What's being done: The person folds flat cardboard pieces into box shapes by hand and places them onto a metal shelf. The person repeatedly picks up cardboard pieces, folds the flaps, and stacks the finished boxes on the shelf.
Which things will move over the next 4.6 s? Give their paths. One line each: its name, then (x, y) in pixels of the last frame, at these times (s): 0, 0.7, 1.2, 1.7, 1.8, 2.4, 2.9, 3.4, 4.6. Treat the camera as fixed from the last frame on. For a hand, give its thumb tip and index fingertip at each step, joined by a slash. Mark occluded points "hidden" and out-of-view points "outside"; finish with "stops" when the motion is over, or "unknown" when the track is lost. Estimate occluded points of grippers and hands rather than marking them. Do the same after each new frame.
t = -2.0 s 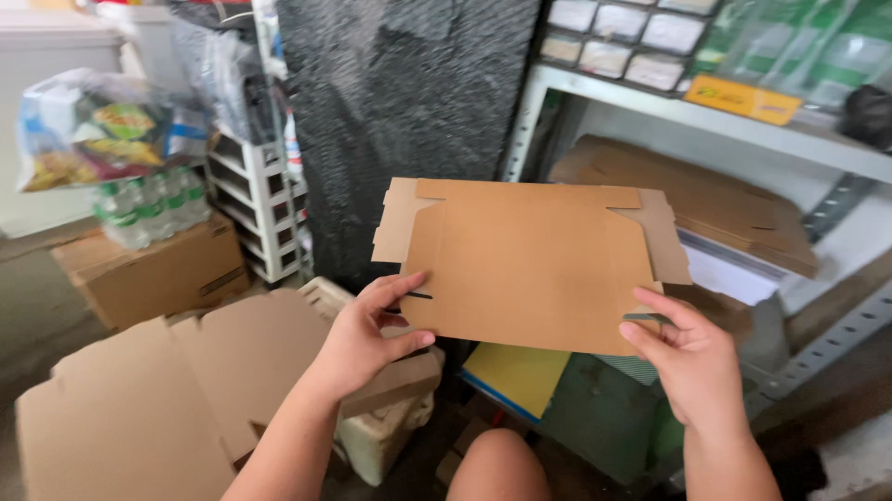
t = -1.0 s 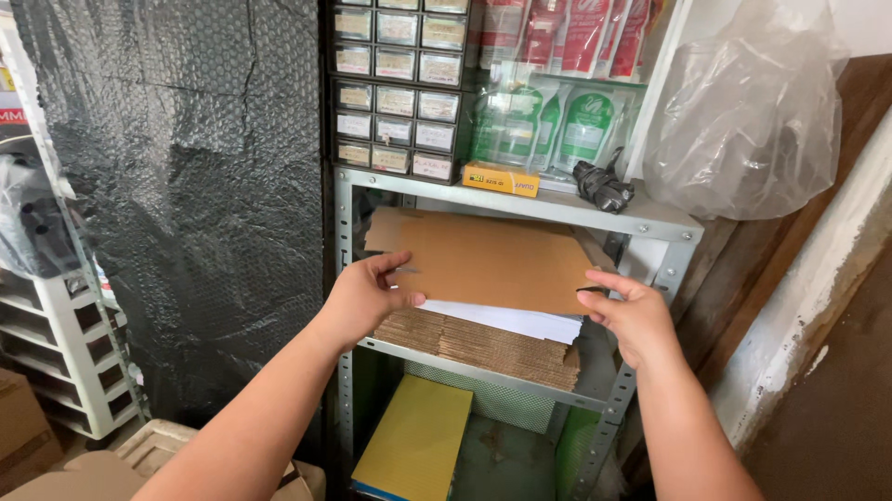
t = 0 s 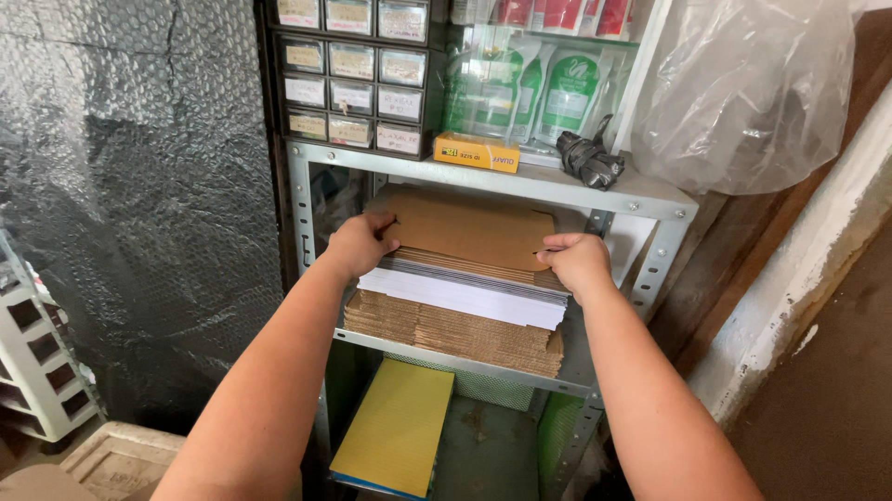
brown die-cut cardboard box blank: (467, 228) (468, 232) (467, 231) (465, 232) (464, 232) (466, 233) (463, 235) (466, 248) hidden
left hand: (396, 242)/(392, 219) (398, 248)/(403, 241) (399, 252)/(400, 252) (409, 278)/(419, 250) (409, 284)/(420, 249) (404, 300)/(419, 247) (398, 310)/(412, 255) (172, 489)/(143, 438) outside
right hand: (543, 259)/(548, 242) (539, 264)/(537, 250) (514, 271)/(523, 276) (519, 273)/(525, 283) (518, 272)/(525, 285) (524, 271)/(525, 284) (522, 274)/(524, 282) (409, 285)/(402, 281) outside

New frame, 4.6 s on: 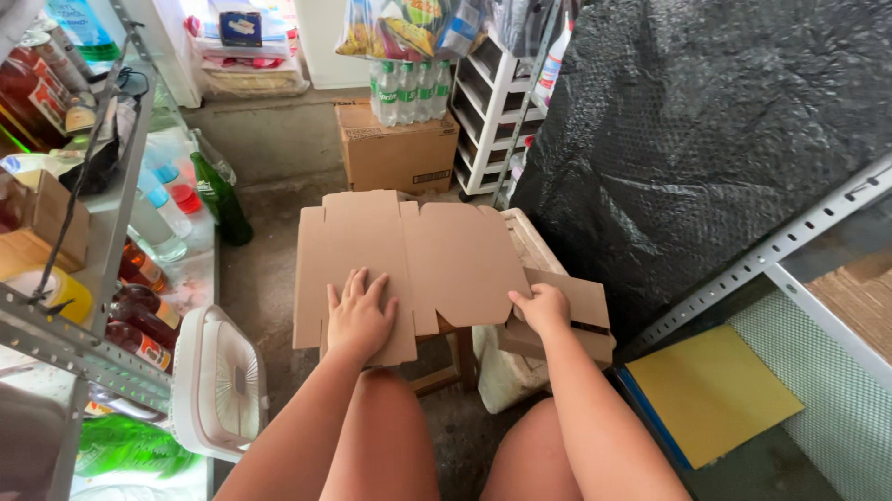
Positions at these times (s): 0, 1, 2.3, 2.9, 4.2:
brown die-cut cardboard box blank: (411, 274) (409, 271) (397, 265) (371, 274) (329, 266)
left hand: (395, 301)/(385, 278) (395, 302)/(385, 279) (353, 274)/(354, 263) (300, 272)/(318, 260) (289, 283)/(302, 272)
right hand: (507, 294)/(532, 289) (526, 290)/(531, 287) (530, 227)/(483, 216) (405, 261)/(417, 261) (391, 278)/(399, 269)

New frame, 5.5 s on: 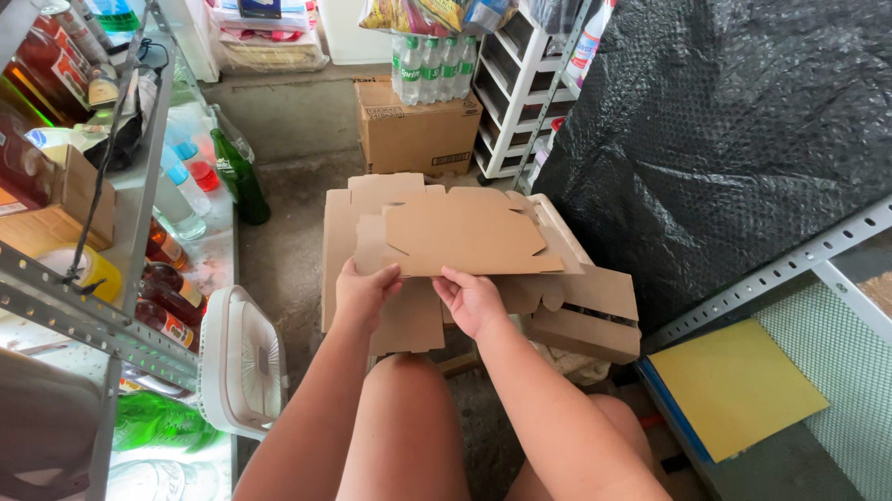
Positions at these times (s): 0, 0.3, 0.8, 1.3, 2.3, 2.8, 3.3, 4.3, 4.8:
brown die-cut cardboard box blank: (460, 235) (446, 235) (433, 237) (430, 235) (431, 236) (432, 236) (432, 234) (434, 233) (514, 236)
left hand: (396, 266)/(374, 258) (374, 266)/(345, 256) (358, 272)/(332, 258) (355, 271)/(331, 259) (357, 271)/(333, 260) (356, 270)/(332, 260) (355, 270)/(333, 259) (360, 270)/(336, 255) (419, 272)/(395, 248)
right hand: (441, 263)/(446, 263) (493, 263)/(497, 265) (511, 262)/(525, 261) (508, 265)/(523, 265) (510, 269)/(522, 267) (511, 269)/(524, 268) (510, 267)/(524, 267) (513, 265)/(524, 264) (612, 296)/(623, 278)

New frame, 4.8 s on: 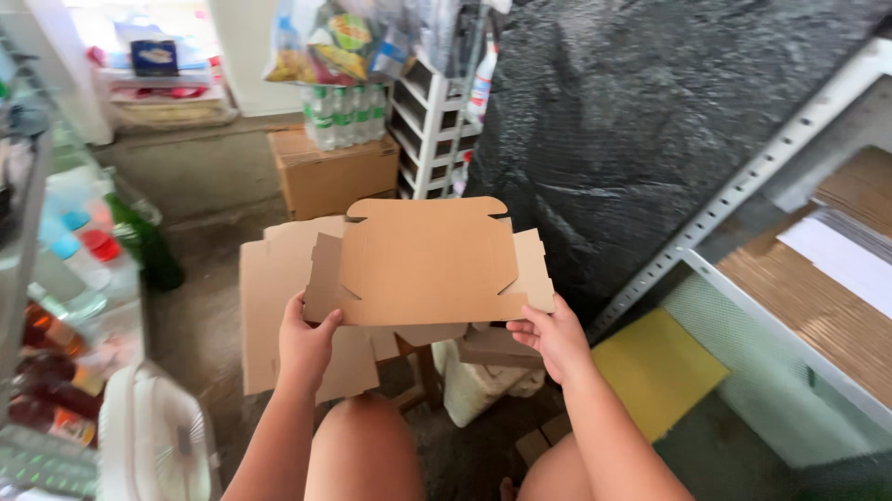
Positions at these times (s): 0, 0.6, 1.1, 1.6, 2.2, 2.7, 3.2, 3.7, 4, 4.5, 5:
brown die-cut cardboard box blank: (428, 264) (658, 300) outside outside outside outside outside outside outside outside outside
left hand: (338, 312)/(312, 292) (507, 309)/(497, 284) (698, 314)/(701, 277) (852, 239)/(835, 203) (872, 202)/(873, 184) (868, 198)/(870, 183) (850, 203)/(847, 191) (849, 214)/(846, 206) (865, 213)/(864, 207) (843, 236)/(825, 189) (550, 298)/(548, 286)
right hand: (525, 307)/(533, 289) (783, 427)/(793, 399) outside outside outside outside outside outside outside outside (886, 307)/(881, 309)

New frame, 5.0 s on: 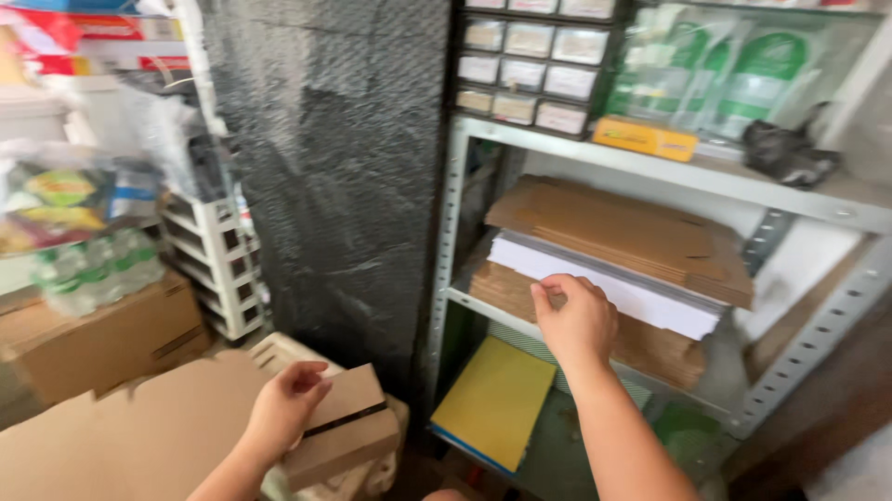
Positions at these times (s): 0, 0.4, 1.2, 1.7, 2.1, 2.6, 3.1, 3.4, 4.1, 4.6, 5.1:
brown die-cut cardboard box blank: (118, 438) (118, 438) outside outside outside outside outside outside (29, 499) (26, 500) outside
left hand: (328, 383)/(327, 371) (136, 465)/(123, 452) outside outside outside outside outside outside outside stops
right hand: (540, 289)/(542, 290) (404, 336)/(404, 338) (280, 430)/(304, 409) (278, 435)/(304, 418) (282, 433)/(305, 416) (287, 432)/(306, 416) (295, 416)/(300, 412) (308, 410)/(309, 408) (296, 418)/(311, 409) (300, 412)/(309, 405) (310, 371)/(280, 382)

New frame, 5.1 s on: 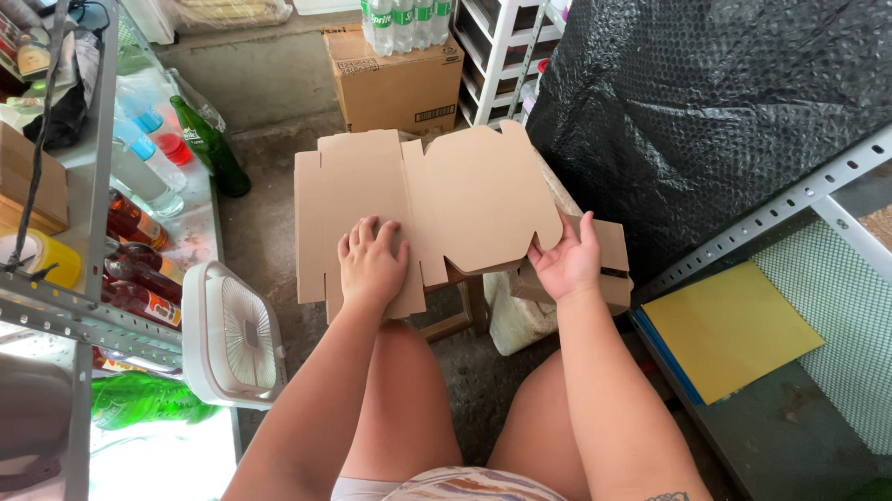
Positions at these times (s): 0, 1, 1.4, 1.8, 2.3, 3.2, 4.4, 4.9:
brown die-cut cardboard box blank: (418, 216) (349, 206) (342, 224) (345, 227) (346, 230) (391, 242) (408, 221) (406, 218)
left hand: (405, 247)/(396, 230) (223, 213)/(271, 219) (275, 238)/(277, 240) (297, 261)/(279, 245) (295, 259)/(277, 251) (301, 232)/(289, 226) (349, 253)/(322, 228) (351, 256)/(346, 236)
right hand: (593, 208)/(555, 204) (395, 237)/(377, 223) (394, 264)/(394, 249) (409, 244)/(419, 228) (404, 258)/(416, 229) (522, 219)/(473, 219) (476, 243)/(533, 214) (474, 247)/(482, 222)

